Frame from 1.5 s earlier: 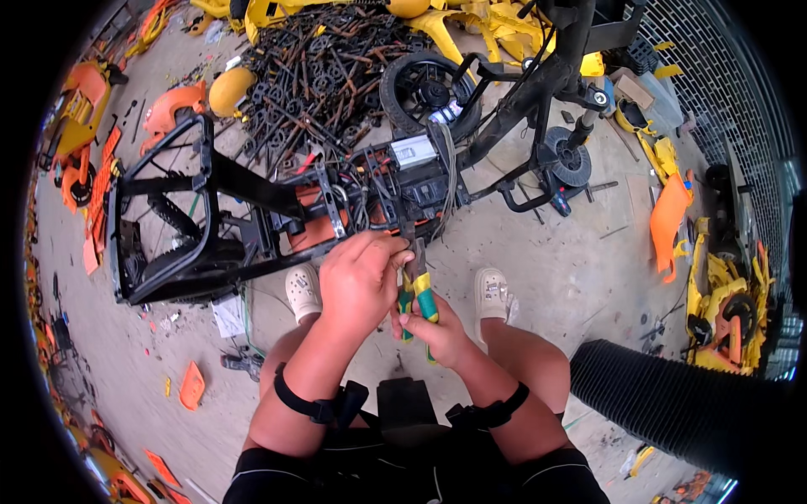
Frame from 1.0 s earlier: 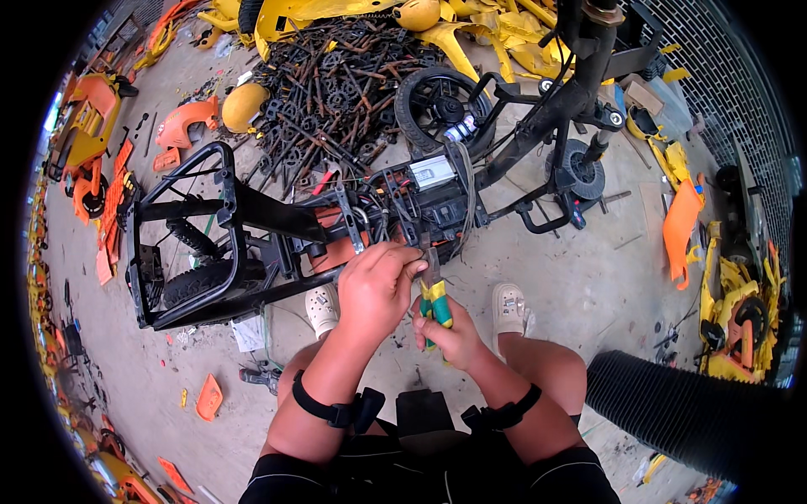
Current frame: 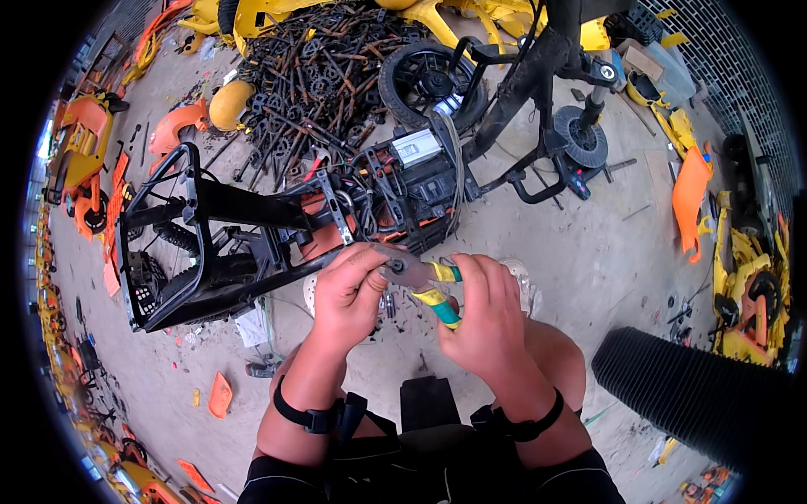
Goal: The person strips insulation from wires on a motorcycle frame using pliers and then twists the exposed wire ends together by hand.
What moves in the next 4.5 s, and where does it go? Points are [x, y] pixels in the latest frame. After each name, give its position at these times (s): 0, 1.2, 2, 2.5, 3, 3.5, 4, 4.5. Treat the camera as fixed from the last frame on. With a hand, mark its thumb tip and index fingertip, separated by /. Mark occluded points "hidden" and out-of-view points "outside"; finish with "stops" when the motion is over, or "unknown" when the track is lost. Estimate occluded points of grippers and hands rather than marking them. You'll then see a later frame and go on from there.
green and yellow handled pliers: [429, 282] [419, 290] [424, 292] [420, 300] [414, 305] [426, 322] [437, 336] [425, 307]
left hand: [391, 269]/[393, 255] [393, 276]/[386, 273] [400, 270]/[396, 270] [397, 268]/[388, 271] [391, 265]/[380, 266] [438, 269]/[450, 298] [438, 300]/[449, 339] [418, 267]/[446, 285]
right hand: [454, 311]/[458, 255] [419, 326]/[425, 306] [421, 334]/[417, 314] [412, 316]/[400, 315] [400, 313]/[393, 314] [422, 333]/[404, 342] [432, 355]/[421, 366] [414, 342]/[407, 340]

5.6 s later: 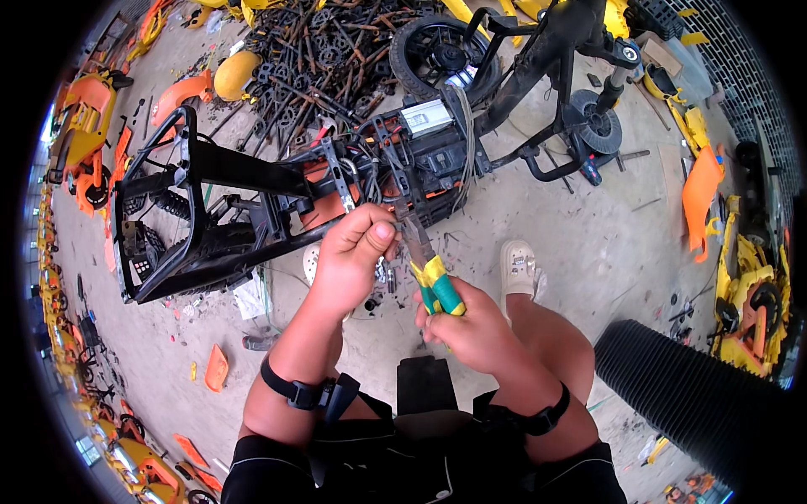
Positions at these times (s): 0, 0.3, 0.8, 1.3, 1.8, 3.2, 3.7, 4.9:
green and yellow handled pliers: [427, 268] [430, 276] [444, 270] [438, 248] [524, 228] [439, 314] [467, 422] outside
thin dark metal hex key: [391, 222] [396, 233] [406, 230] [411, 228] [400, 247] [404, 282] [406, 369] hidden
left hand: [388, 221]/[392, 236] [384, 223]/[393, 239] [400, 224]/[404, 249] [407, 221]/[420, 244] [393, 240]/[414, 252] [393, 236]/[407, 242] [385, 329]/[409, 329] outside
right hand: [432, 320]/[417, 298] [435, 332]/[419, 311] [462, 306]/[464, 280] [442, 292]/[450, 266] [496, 263]/[490, 231] [456, 377]/[401, 328] [481, 480]/[423, 417] outside

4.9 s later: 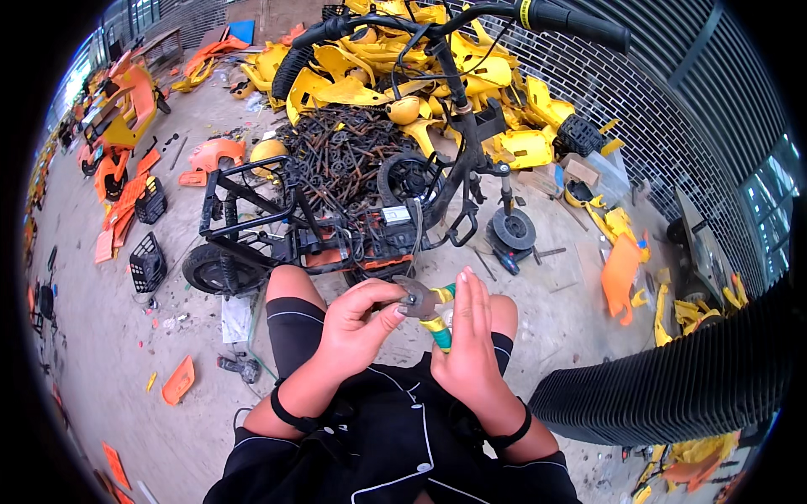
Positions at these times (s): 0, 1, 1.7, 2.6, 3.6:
green and yellow handled pliers: [435, 310] [394, 262] [399, 235] [381, 230] [381, 241]
small dark metal bolt: [411, 300] hidden hidden [368, 216] hidden
left hand: [404, 313]/[405, 296] [366, 262]/[369, 256] [380, 229]/[381, 227] [365, 215]/[365, 214] [367, 220]/[368, 222]
right hand: [448, 339]/[463, 274] [410, 284]/[403, 237] [403, 250]/[408, 223] [387, 245]/[391, 218] [379, 252]/[386, 239]

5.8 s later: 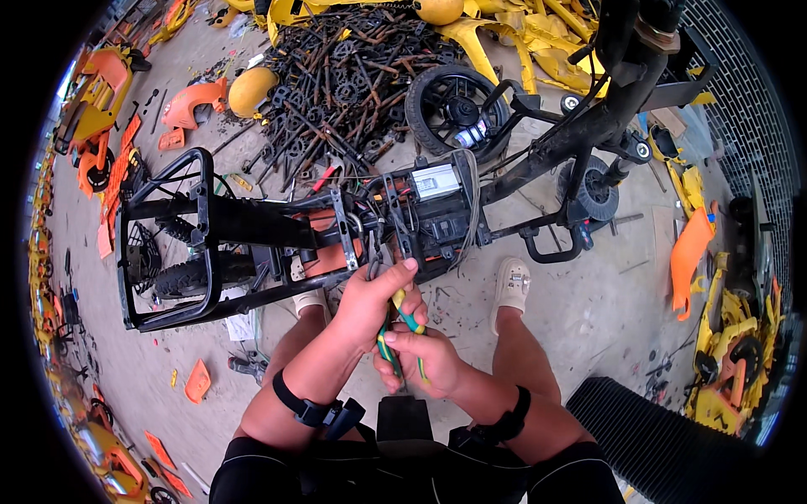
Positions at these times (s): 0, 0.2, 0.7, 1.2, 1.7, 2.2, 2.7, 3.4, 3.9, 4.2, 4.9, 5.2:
green and yellow handled pliers: [395, 309] [392, 316] [392, 303] [403, 259] [409, 242] [547, 235] [542, 273] [520, 298] [478, 237] [456, 242] [393, 274] [408, 267]
left hand: [410, 260]/[407, 284] [405, 268]/[402, 298] [403, 255]/[409, 266] [368, 231]/[374, 221] [377, 228]/[373, 231] [482, 443]/[485, 437] outside outside/[442, 500] [444, 332]/[438, 328] [386, 231]/[399, 240] [351, 215]/[376, 216] [354, 221]/[374, 221]
right hand: [389, 334]/[379, 349] [387, 344]/[381, 359] [380, 335]/[376, 341] [406, 299]/[405, 266] [421, 281]/[430, 241] [530, 249]/[530, 234] [534, 263]/[528, 256] [506, 267]/[506, 264] [459, 258]/[464, 254] [440, 275]/[436, 250] [407, 331]/[370, 287] [420, 323]/[380, 276]

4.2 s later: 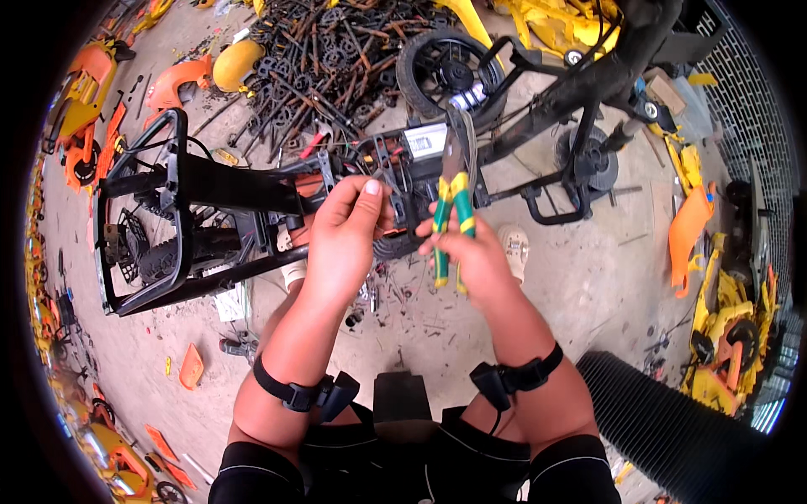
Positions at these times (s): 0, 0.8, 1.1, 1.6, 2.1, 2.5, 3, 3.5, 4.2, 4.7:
green and yellow handled pliers: [454, 199] [384, 232] [401, 223] [450, 196] [456, 197] [447, 190] [433, 201] [422, 210] [406, 218] [401, 224]
thin dark metal hex key: hidden [355, 206] [355, 219] [345, 212] [393, 251] [411, 238] hidden hidden hidden hidden
small dark metal bolt: hidden hidden hidden [362, 200] [390, 235] [395, 225] [380, 197] [373, 187] [384, 187] hidden
left hand: [376, 183]/[391, 194] [337, 168]/[365, 169] [340, 176]/[363, 176] [328, 175]/[354, 175] [385, 246]/[413, 253] [392, 235]/[415, 227] [381, 206]/[394, 195] [375, 197]/[386, 187] [381, 198]/[382, 190] [370, 206]/[372, 194]
right hand: [437, 234]/[431, 209] [402, 297]/[359, 248] [416, 286]/[370, 235] [445, 243]/[422, 200] [446, 235]/[429, 203] [431, 240]/[422, 195] [423, 257]/[428, 198] [417, 261]/[428, 196] [407, 277]/[410, 209] [410, 277]/[412, 216]

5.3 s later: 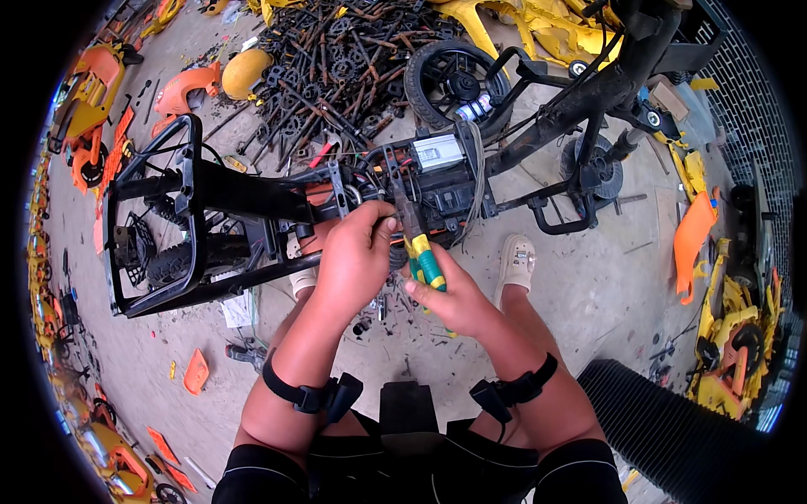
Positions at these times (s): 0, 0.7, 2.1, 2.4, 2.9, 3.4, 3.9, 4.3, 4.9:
green and yellow handled pliers: [417, 246] [431, 276] [434, 330] [458, 312] [494, 263] [491, 231] [445, 233] [430, 243] [432, 247]
small dark metal bolt: hidden hidden hidden hidden hidden [440, 227] [419, 206] hidden hidden
left hand: [391, 224]/[389, 215] [438, 239]/[418, 247] [423, 313]/[416, 305] [450, 257]/[456, 257] [439, 233]/[447, 228] [438, 230]/[443, 220] [408, 212]/[417, 203] [409, 212]/[406, 203] [401, 224]/[400, 216]
right hand: [407, 286]/[413, 248] [417, 294]/[412, 279] [418, 351]/[419, 356] [435, 321]/[431, 314] [478, 283]/[477, 265] [467, 256]/[471, 234] [439, 284]/[460, 216] [416, 302]/[430, 235] [425, 304]/[434, 238]

